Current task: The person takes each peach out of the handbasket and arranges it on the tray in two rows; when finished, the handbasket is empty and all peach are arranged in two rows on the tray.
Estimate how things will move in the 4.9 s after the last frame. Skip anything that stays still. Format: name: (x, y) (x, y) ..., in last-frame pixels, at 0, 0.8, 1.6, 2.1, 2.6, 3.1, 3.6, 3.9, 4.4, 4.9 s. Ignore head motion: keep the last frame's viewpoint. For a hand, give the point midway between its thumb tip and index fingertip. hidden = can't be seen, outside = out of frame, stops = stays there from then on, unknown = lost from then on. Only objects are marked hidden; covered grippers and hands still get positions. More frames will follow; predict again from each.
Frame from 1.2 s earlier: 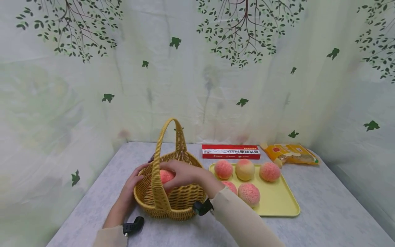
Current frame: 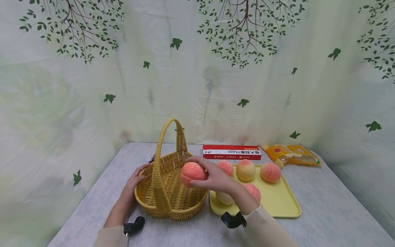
pink-red peach: (193, 174) (224, 173) (250, 168) (263, 171) (269, 178) (272, 183) (273, 188) (275, 189) (279, 192) (278, 191)
right hand: (182, 172) (215, 171) (242, 165) (253, 166) (259, 171) (259, 176) (261, 183) (263, 183) (266, 187) (267, 185)

